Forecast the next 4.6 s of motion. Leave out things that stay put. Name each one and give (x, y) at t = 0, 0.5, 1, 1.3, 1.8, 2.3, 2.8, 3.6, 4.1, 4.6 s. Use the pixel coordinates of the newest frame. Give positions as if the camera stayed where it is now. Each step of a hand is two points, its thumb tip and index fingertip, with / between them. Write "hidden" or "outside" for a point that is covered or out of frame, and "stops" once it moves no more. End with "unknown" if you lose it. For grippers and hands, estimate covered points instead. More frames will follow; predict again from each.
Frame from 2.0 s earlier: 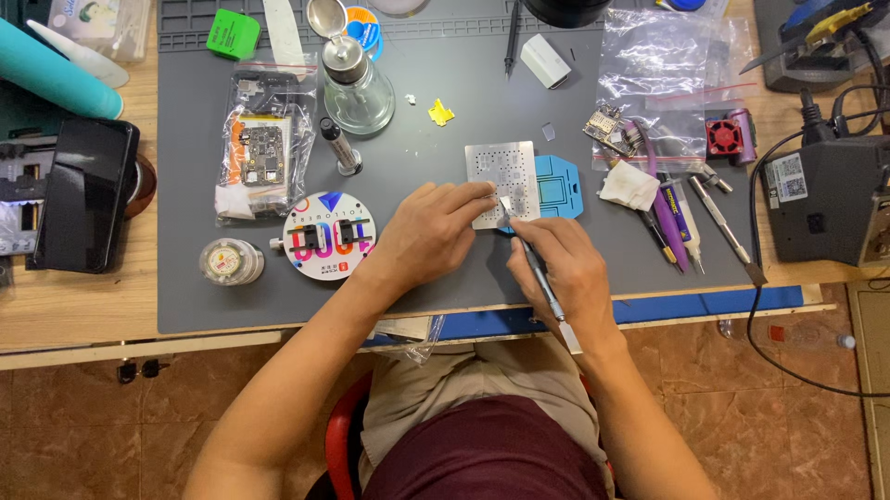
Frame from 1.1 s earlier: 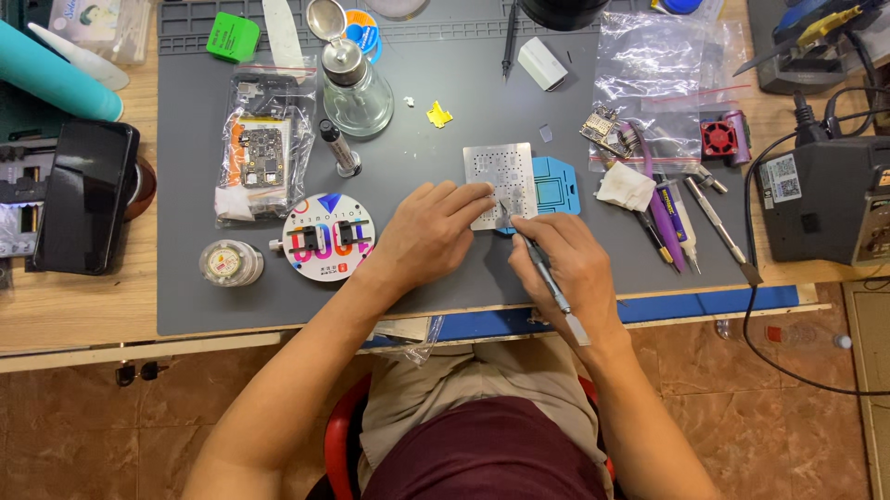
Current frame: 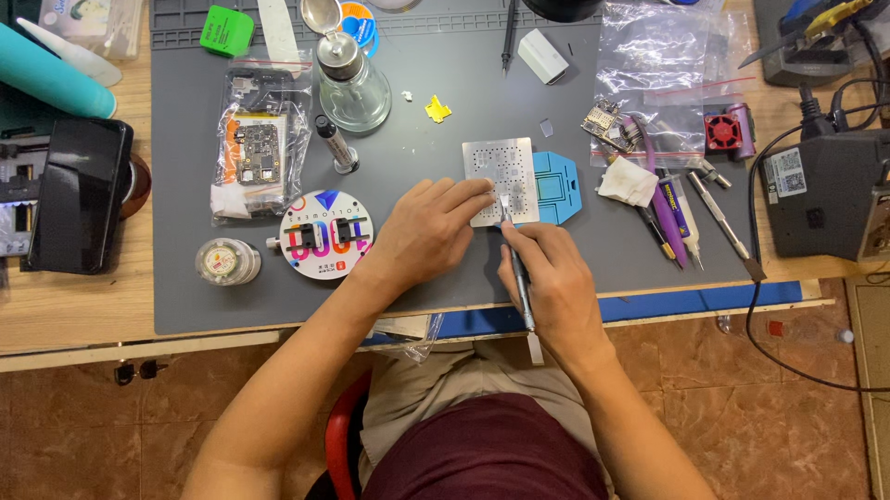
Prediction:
double-ended metal spatula: (521, 282) (521, 283) (536, 282) (579, 264) (557, 272) (554, 271) (550, 268) (547, 263) (559, 265) (535, 275)
right hand: (510, 245)/(505, 229) (510, 248)/(504, 231) (519, 244)/(514, 225) (543, 227)/(547, 204) (525, 236)/(523, 224) (523, 236)/(518, 224) (522, 235)/(517, 223) (519, 228)/(514, 218) (529, 224)/(524, 207) (514, 239)/(512, 221)

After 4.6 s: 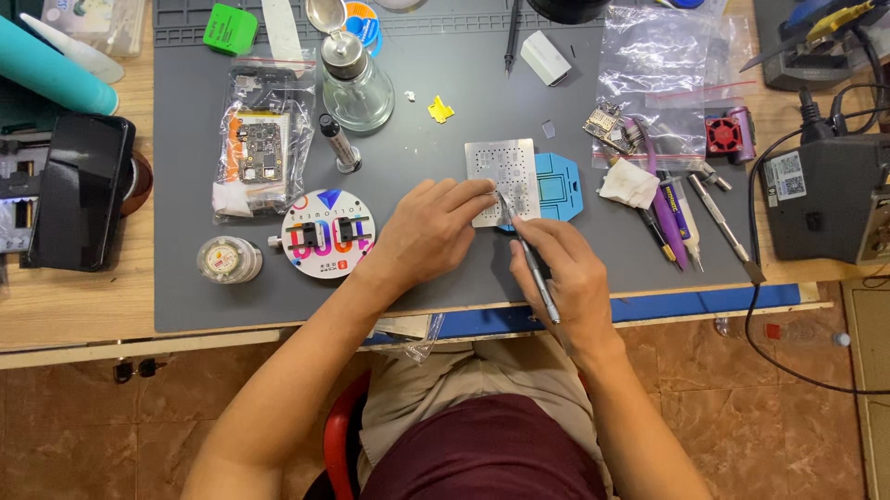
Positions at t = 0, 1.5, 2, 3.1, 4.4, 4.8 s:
double-ended metal spatula: (537, 275) (531, 276) (533, 276) (537, 274) (565, 271) (548, 273)
right hand: (516, 239)/(514, 222) (515, 239)/(509, 226) (514, 241)/(511, 225) (516, 235)/(510, 222) (537, 233)/(532, 221) (522, 234)/(519, 222)

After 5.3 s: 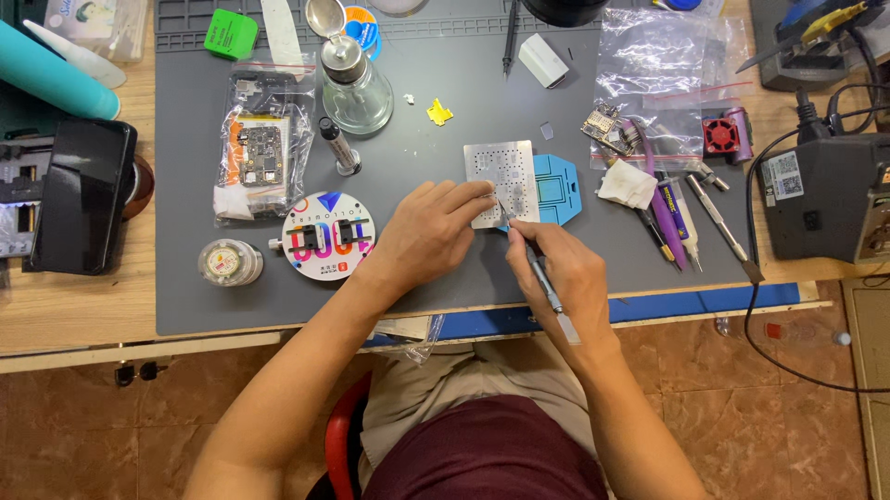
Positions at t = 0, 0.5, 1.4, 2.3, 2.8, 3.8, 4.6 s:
double-ended metal spatula: (538, 274) (540, 272) (539, 261) (563, 275) (544, 275) (540, 264) (538, 260)
right hand: (512, 230)/(508, 225) (514, 230)/(510, 227) (514, 221)/(511, 217) (534, 236)/(531, 222) (516, 236)/(512, 224) (517, 225)/(511, 220) (516, 220)/(512, 214)

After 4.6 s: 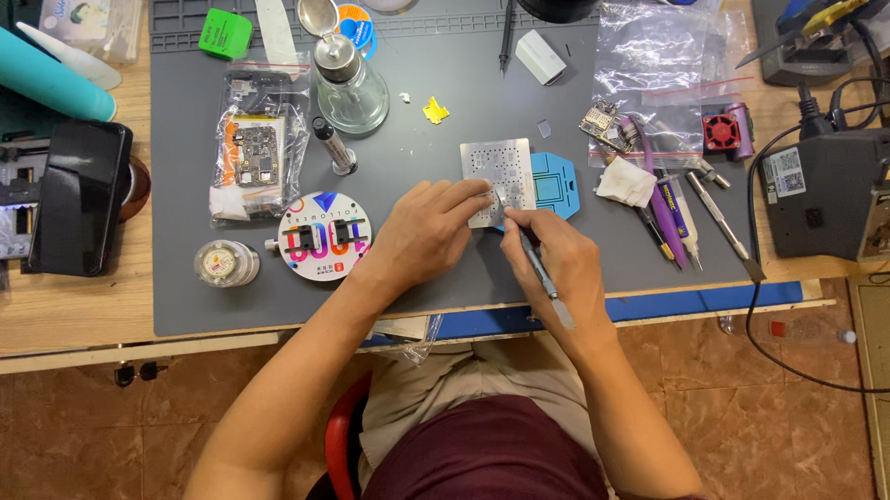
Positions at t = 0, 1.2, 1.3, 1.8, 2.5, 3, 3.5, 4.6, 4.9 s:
double-ended metal spatula: (534, 260) (534, 271) (533, 269) (528, 271) (527, 268) (526, 267) (534, 273) (534, 269) (570, 275)
right hand: (511, 220)/(507, 214) (516, 232)/(507, 215) (514, 231)/(506, 215) (510, 232)/(503, 219) (510, 228)/(503, 217) (510, 226)/(502, 218) (514, 231)/(505, 222) (516, 231)/(505, 220) (537, 229)/(526, 218)

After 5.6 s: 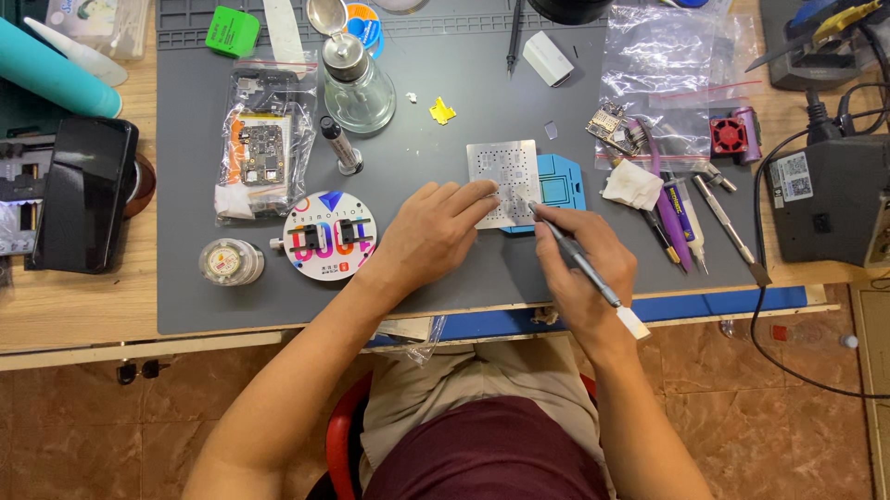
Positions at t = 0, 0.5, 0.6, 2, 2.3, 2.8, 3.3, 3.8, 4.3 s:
double-ended metal spatula: (585, 267) (617, 261) (596, 272) (543, 269) (541, 266) (545, 262) (554, 259) (629, 251) (590, 259)
right hand: (544, 220)/(540, 204) (571, 231)/(571, 218) (554, 230)/(551, 220) (517, 227)/(510, 217) (517, 226)/(510, 218) (519, 223)/(512, 215) (523, 218)/(515, 208) (587, 211)/(577, 190) (587, 225)/(571, 195)

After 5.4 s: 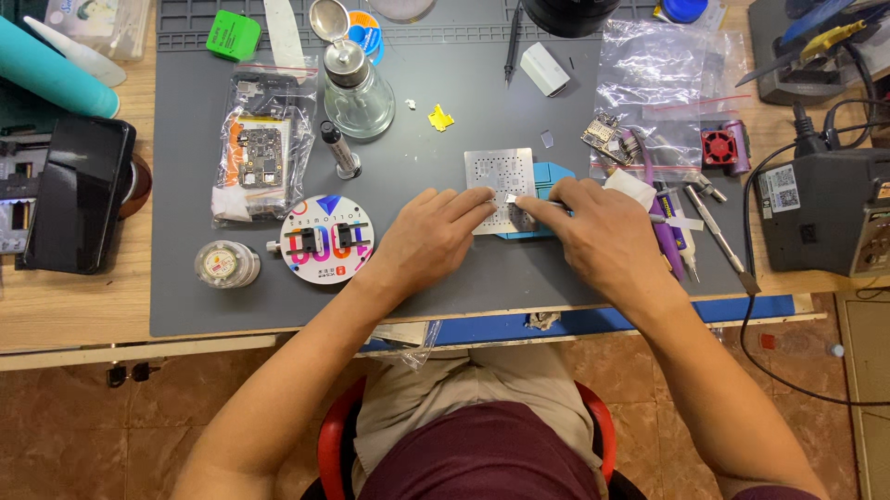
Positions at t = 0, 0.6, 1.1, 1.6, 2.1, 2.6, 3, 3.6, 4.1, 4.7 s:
double-ended metal spatula: (606, 214) (609, 194) (607, 194) (607, 195) (606, 193) (606, 195) (620, 200) (615, 218) (599, 231) (588, 234)
right hand: (560, 208)/(528, 201) (550, 198)/(521, 195) (547, 197)/(522, 194) (544, 196)/(525, 197) (541, 197)/(524, 198) (543, 198)/(526, 199) (571, 196)/(537, 193) (554, 200)/(535, 189) (543, 214)/(538, 192) (532, 220)/(529, 197)

